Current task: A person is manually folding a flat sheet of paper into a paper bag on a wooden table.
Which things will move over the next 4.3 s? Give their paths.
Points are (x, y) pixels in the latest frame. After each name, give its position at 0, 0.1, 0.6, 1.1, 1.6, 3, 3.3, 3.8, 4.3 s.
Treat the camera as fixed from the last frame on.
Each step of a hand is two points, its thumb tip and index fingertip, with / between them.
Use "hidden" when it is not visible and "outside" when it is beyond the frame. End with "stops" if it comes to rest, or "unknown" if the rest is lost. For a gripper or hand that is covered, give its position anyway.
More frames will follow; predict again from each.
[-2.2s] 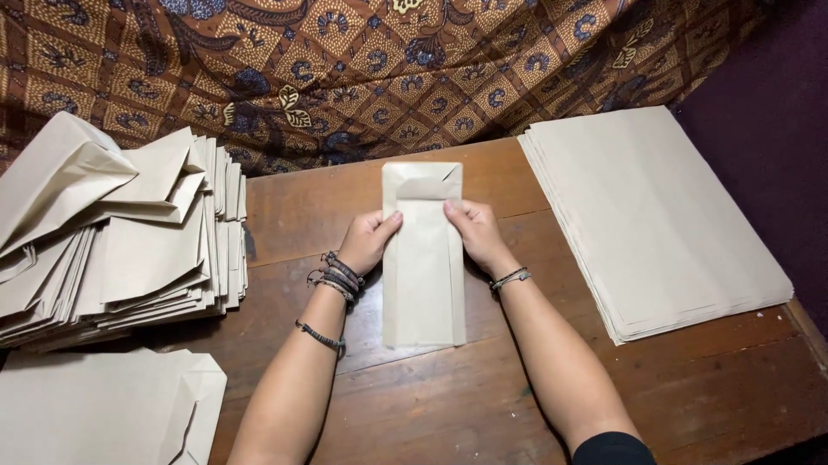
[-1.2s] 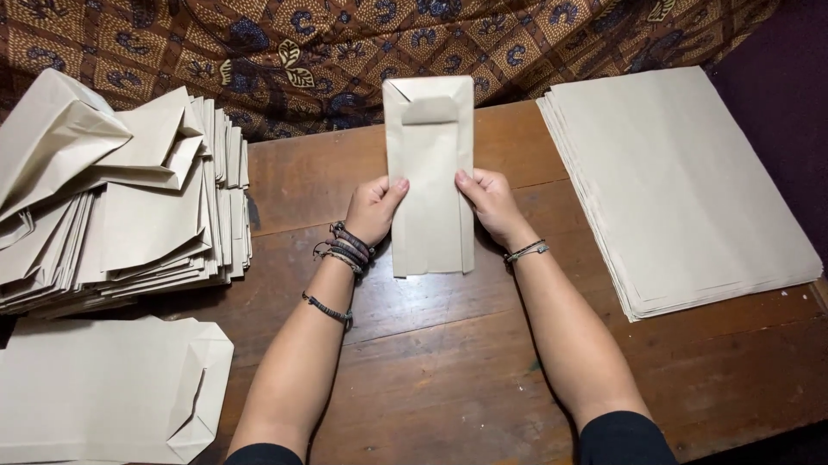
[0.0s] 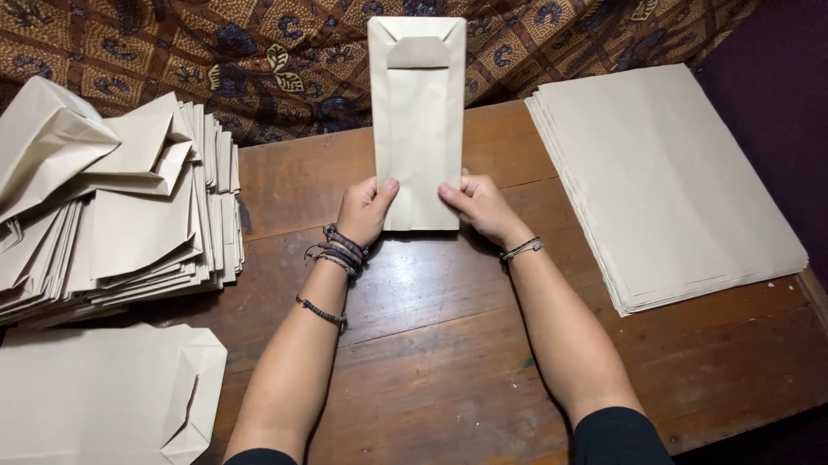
folded beige paper bag: (418, 129) (417, 131) (419, 125) (438, 144) (419, 184) (429, 247) (432, 257) (441, 269) (434, 253)
left hand: (393, 180)/(396, 197) (396, 185)/(398, 201) (417, 193)/(406, 197) (390, 192)/(396, 195) (393, 178)/(384, 171) (382, 176)/(390, 181) (385, 177)/(387, 189) (391, 180)/(391, 187) (395, 183)/(395, 191)
right hand: (445, 187)/(448, 197) (440, 178)/(443, 194) (433, 184)/(437, 193) (470, 168)/(463, 155) (455, 190)/(447, 183) (459, 169)/(457, 180) (463, 164)/(459, 179) (454, 175)/(457, 187) (454, 167)/(452, 183)

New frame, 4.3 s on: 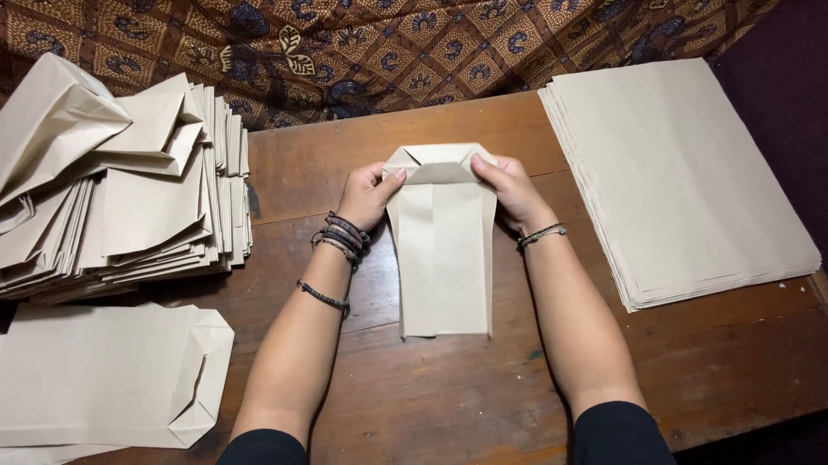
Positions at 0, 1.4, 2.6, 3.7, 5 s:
folded beige paper bag: (442, 242) (446, 212) (438, 194) (430, 172) (440, 151)
right hand: (466, 155)/(464, 171) (478, 150)/(472, 167) (466, 163)/(467, 174) (467, 171)/(467, 182) (482, 153)/(471, 157)

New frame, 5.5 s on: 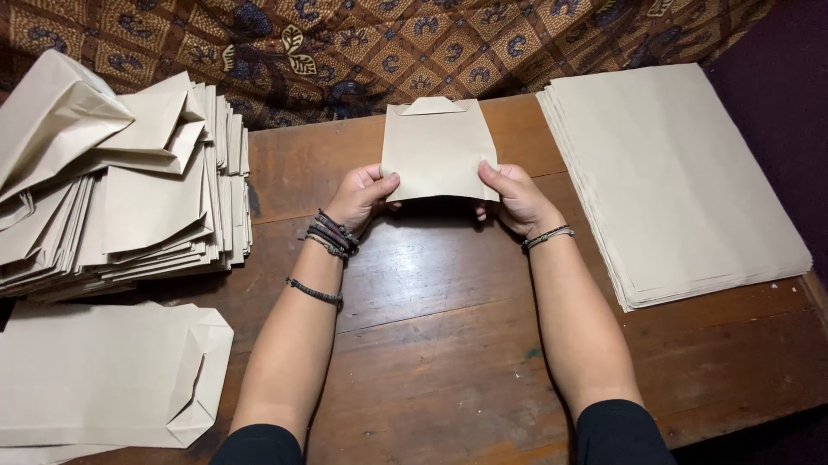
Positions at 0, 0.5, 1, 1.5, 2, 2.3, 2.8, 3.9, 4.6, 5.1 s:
folded beige paper bag: (439, 151) (441, 146) (424, 164) (416, 173) (421, 186) (421, 180) (443, 203) (455, 218) (470, 217) (462, 219)
left hand: (399, 176)/(400, 180) (398, 171)/(397, 171) (384, 160)/(367, 146) (423, 193)/(419, 171) (419, 183)/(405, 143) (418, 183)/(405, 143) (428, 212)/(403, 177) (450, 232)/(422, 188) (454, 259)/(431, 178) (411, 205)/(388, 172)
right hand: (477, 163)/(468, 183) (486, 161)/(479, 184) (468, 194)/(476, 205) (432, 193)/(450, 159) (407, 212)/(431, 166) (397, 221)/(423, 173) (454, 236)/(446, 198) (450, 225)/(468, 184) (493, 220)/(515, 180) (529, 193)/(537, 168)

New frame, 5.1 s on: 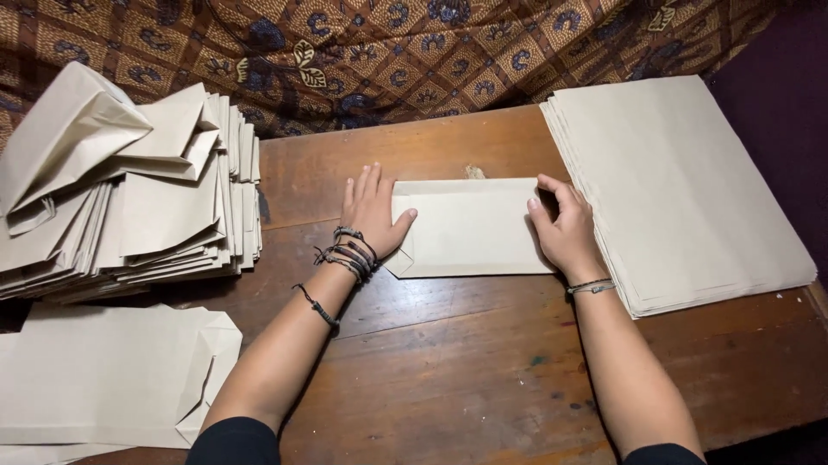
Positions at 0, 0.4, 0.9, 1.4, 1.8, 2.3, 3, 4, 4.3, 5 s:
folded beige paper bag: (466, 227) (467, 229) (489, 151) (481, 183) (475, 179) (477, 182) (481, 191) (482, 196) stops
left hand: (415, 213)/(394, 182) (404, 195)/(399, 191) (425, 202)/(438, 194) (439, 236)/(449, 222) (419, 216)/(417, 214) (418, 220)/(416, 211) (435, 226)/(433, 223) (445, 232)/(435, 229) (430, 233)/(419, 231) (421, 236)/(413, 228)
right hand: (532, 202)/(539, 179) (528, 209)/(549, 169) (548, 192)/(579, 161) (481, 234)/(498, 185) (484, 240)/(492, 206) (497, 222)/(495, 217) (484, 229)/(486, 226) (467, 232)/(471, 234) (474, 233)/(477, 233) (476, 232)/(479, 232)

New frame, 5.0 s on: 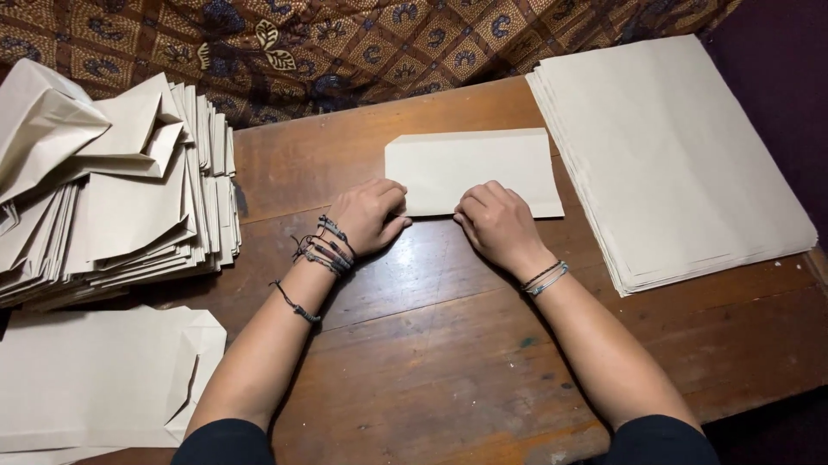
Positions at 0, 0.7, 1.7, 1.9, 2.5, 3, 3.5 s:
folded beige paper bag: (471, 174) (470, 173) (439, 161) (452, 161) (439, 177) (410, 173) (410, 173)
left hand: (405, 221)/(397, 214) (412, 214)/(404, 212) (387, 206)/(377, 207) (412, 221)/(398, 218) (457, 251)/(457, 212) (449, 238)/(437, 189) (448, 237)/(438, 187)
right hand: (462, 215)/(465, 214) (464, 216)/(466, 216) (502, 202)/(501, 191) (479, 206)/(478, 200) (524, 179)/(526, 173) (471, 216)/(481, 225) (465, 217)/(476, 209)

